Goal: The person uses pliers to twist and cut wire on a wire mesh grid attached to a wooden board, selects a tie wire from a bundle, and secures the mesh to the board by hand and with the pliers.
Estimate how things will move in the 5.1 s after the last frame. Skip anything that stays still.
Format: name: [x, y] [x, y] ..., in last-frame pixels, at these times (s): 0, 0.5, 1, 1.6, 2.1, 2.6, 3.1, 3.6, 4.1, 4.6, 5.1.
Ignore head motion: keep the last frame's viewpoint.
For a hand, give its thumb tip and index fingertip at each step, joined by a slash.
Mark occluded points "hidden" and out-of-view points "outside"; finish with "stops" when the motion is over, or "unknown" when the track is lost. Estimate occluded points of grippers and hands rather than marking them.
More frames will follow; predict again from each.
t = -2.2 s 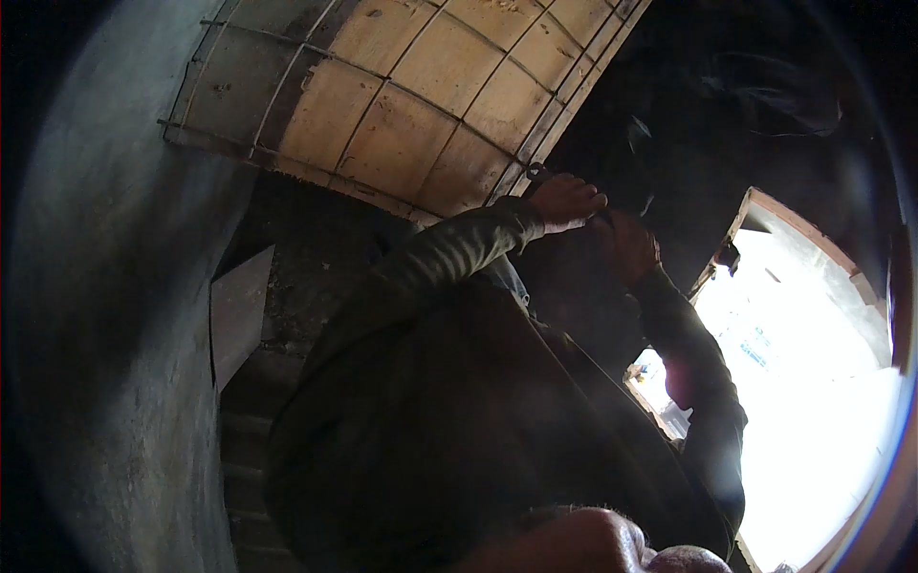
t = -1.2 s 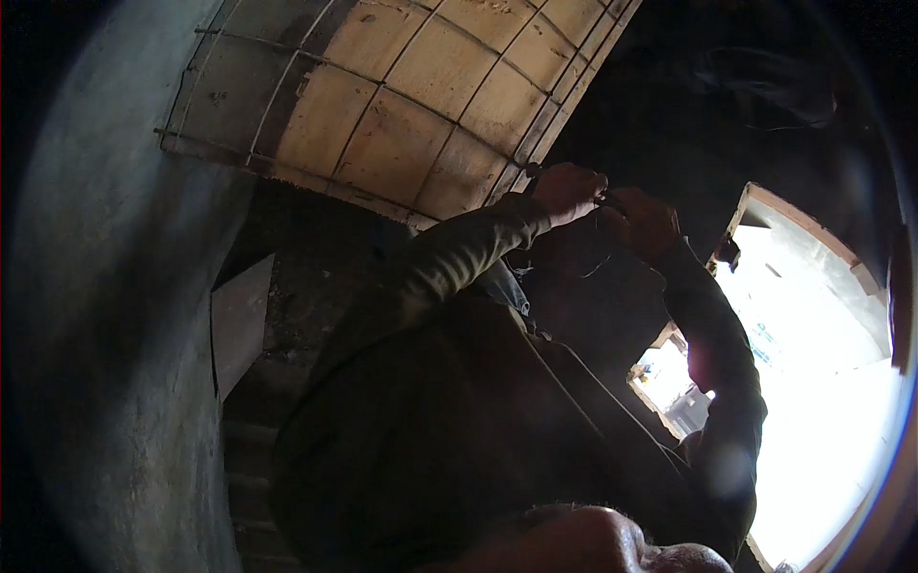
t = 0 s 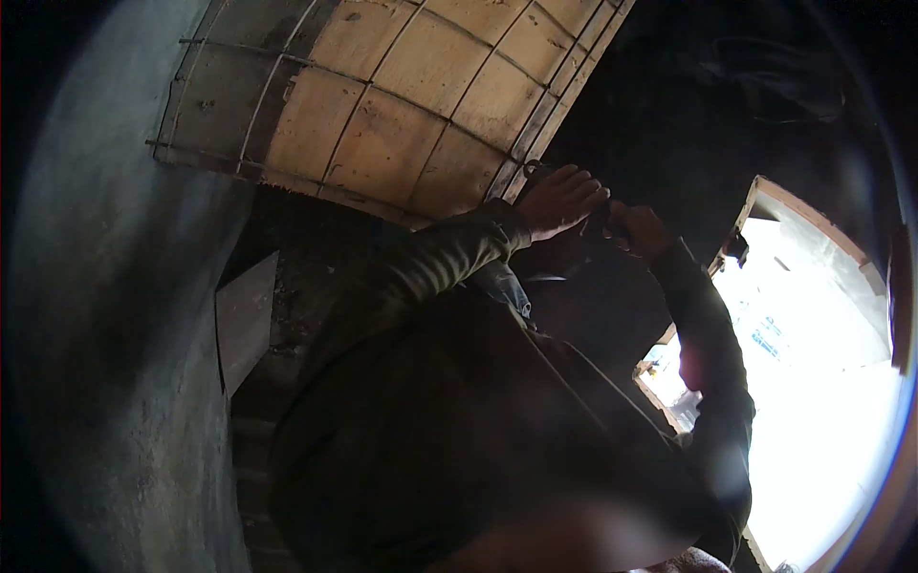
long-handled metal pliers: [579, 199] [577, 204] [578, 204] [578, 205] [594, 191] [586, 197] [578, 202] [574, 211] [576, 210] [634, 173] [613, 92]
thin tie wire with knotted bunch: [574, 269] [649, 205] hidden hidden hidden [678, 195] [680, 220] [605, 290] [617, 290] [632, 290] [649, 291]
left hand: [592, 207]/[599, 197] [589, 210]/[592, 198] [596, 222]/[598, 205] [597, 218]/[599, 207] [605, 197]/[602, 190] [597, 208]/[595, 197] [590, 230]/[591, 208] [594, 231]/[600, 213] [580, 233]/[587, 211] [622, 205]/[619, 163] [599, 56]/[605, 56]
right hand: [611, 211]/[610, 225] [593, 242]/[591, 236] [612, 240]/[613, 220] [606, 237]/[601, 231] [614, 244]/[617, 223] [643, 206]/[644, 210] [594, 236]/[603, 213] [589, 238]/[587, 244] [592, 250]/[589, 235] [636, 227]/[626, 220] [634, 182]/[621, 141]

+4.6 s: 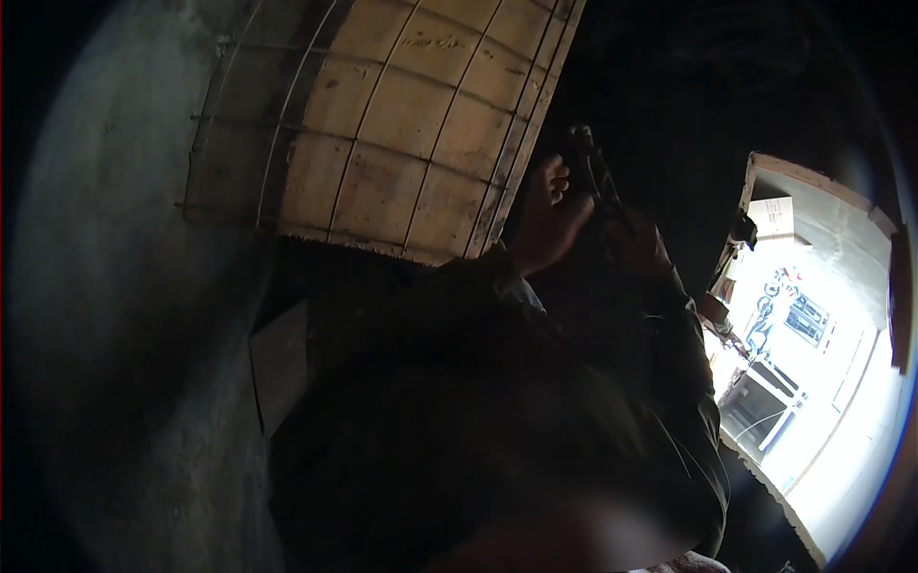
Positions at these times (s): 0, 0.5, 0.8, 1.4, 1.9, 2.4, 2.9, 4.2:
long-handled metal pliers: [600, 175] [521, 100] [528, 115] [522, 128] [426, 118] [437, 134] stops
thin tie wire with knotted bunch: [618, 286] [629, 282] [666, 199] [667, 172] [637, 136] [625, 154] [607, 143] [601, 105]
left hand: [585, 207]/[572, 169] [510, 81]/[519, 79] [518, 92]/[520, 64] [544, 140]/[534, 118] [460, 108]/[445, 105] [580, 151]/[569, 133] [568, 155]/[563, 156] [526, 135]/[513, 132]
right hand: [609, 225]/[602, 220] [588, 182]/[571, 148] [609, 135]/[580, 123] [634, 120]/[624, 114] [637, 119]/[634, 112] [632, 154]/[634, 148] [617, 149]/[615, 120] [546, 114]/[549, 110]

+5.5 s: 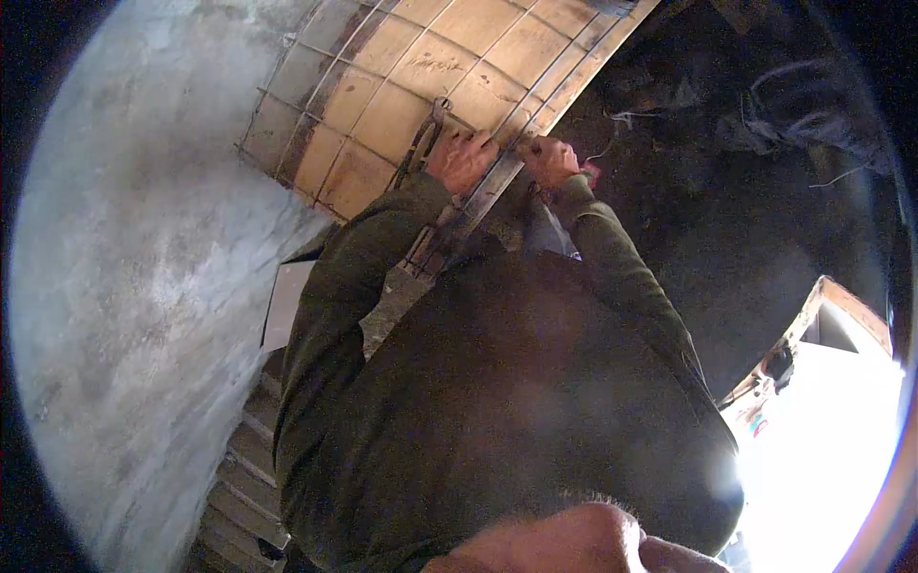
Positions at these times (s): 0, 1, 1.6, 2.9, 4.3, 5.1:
thin tie wire with knotted bunch: [597, 152] [595, 156] [592, 145] [606, 149] [575, 127] [597, 138]
left hand: [480, 159]/[491, 146] [486, 162]/[494, 151] [484, 158]/[490, 146] [495, 157]/[490, 155] [507, 159]/[486, 136] [503, 153]/[481, 134]
right hand: [519, 150]/[528, 146] [522, 147]/[525, 147] [519, 152]/[524, 145] [519, 154]/[527, 150] [502, 150]/[510, 147] [522, 145]/[544, 136]

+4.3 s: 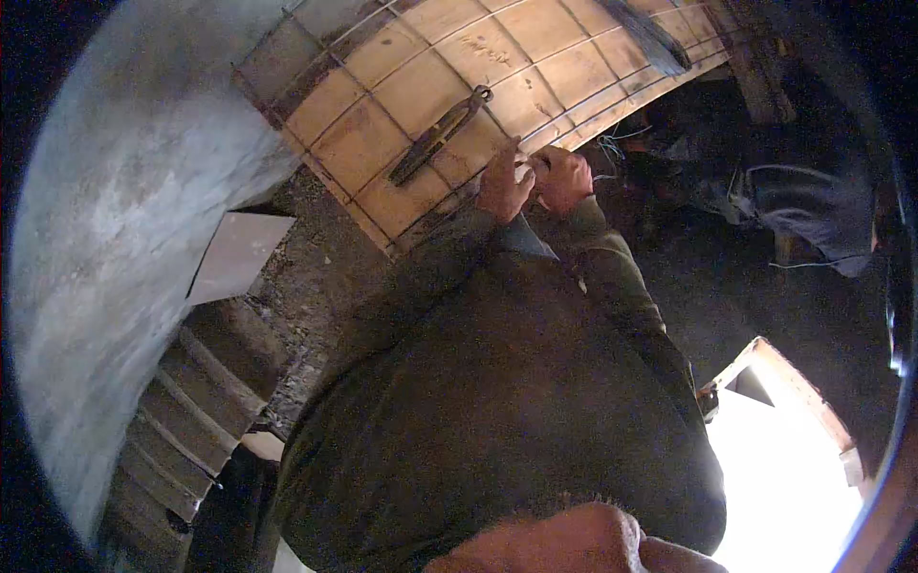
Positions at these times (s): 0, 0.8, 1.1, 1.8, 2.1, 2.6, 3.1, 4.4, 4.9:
long-handled metal pliers: [440, 133] [440, 133] [440, 133] [440, 133] [443, 136] [529, 42] [579, 169] [576, 167] [569, 168]
thin tie wire with knotted bunch: [608, 163] [619, 178] [608, 180] [570, 204] [565, 205] [557, 207] [544, 193] [544, 193] [594, 227]
left hand: [527, 168]/[517, 140] [526, 162]/[514, 137] [526, 163]/[517, 140] [530, 171]/[521, 150] [526, 170]/[519, 149] [527, 168]/[524, 152] [520, 170]/[515, 150] [529, 173]/[526, 151] [576, 179]/[575, 155]
right hand: [533, 160]/[538, 159] [538, 158]/[560, 156] [535, 186]/[543, 191] [487, 141]/[516, 143] [427, 120]/[480, 119] [513, 35]/[504, 41] [601, 182]/[575, 153] [568, 177]/[598, 180] [581, 186]/[593, 191]

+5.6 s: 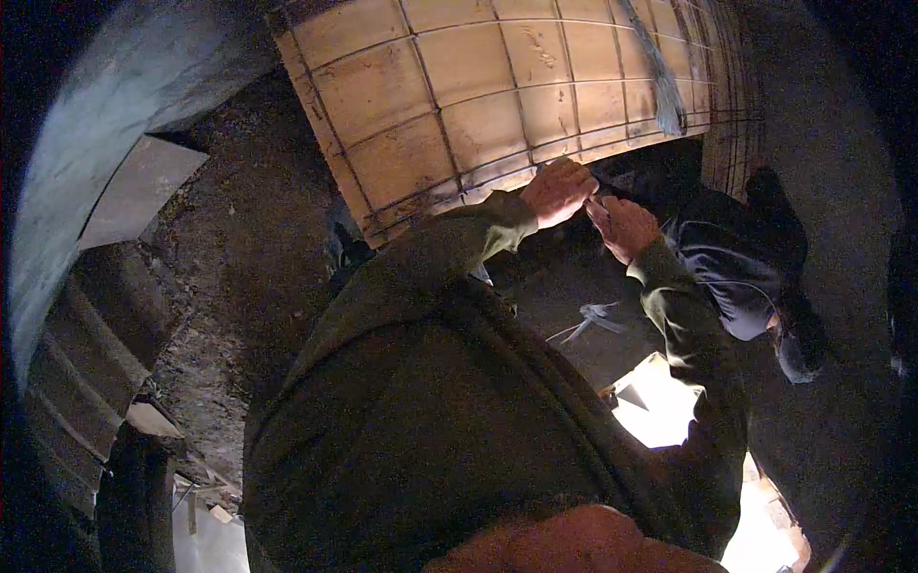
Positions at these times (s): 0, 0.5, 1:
thin tie wire with knotted bunch: [592, 304] [611, 290] [573, 321]
right hand: [590, 215]/[601, 198] [613, 220]/[621, 203] [600, 280]/[602, 266]

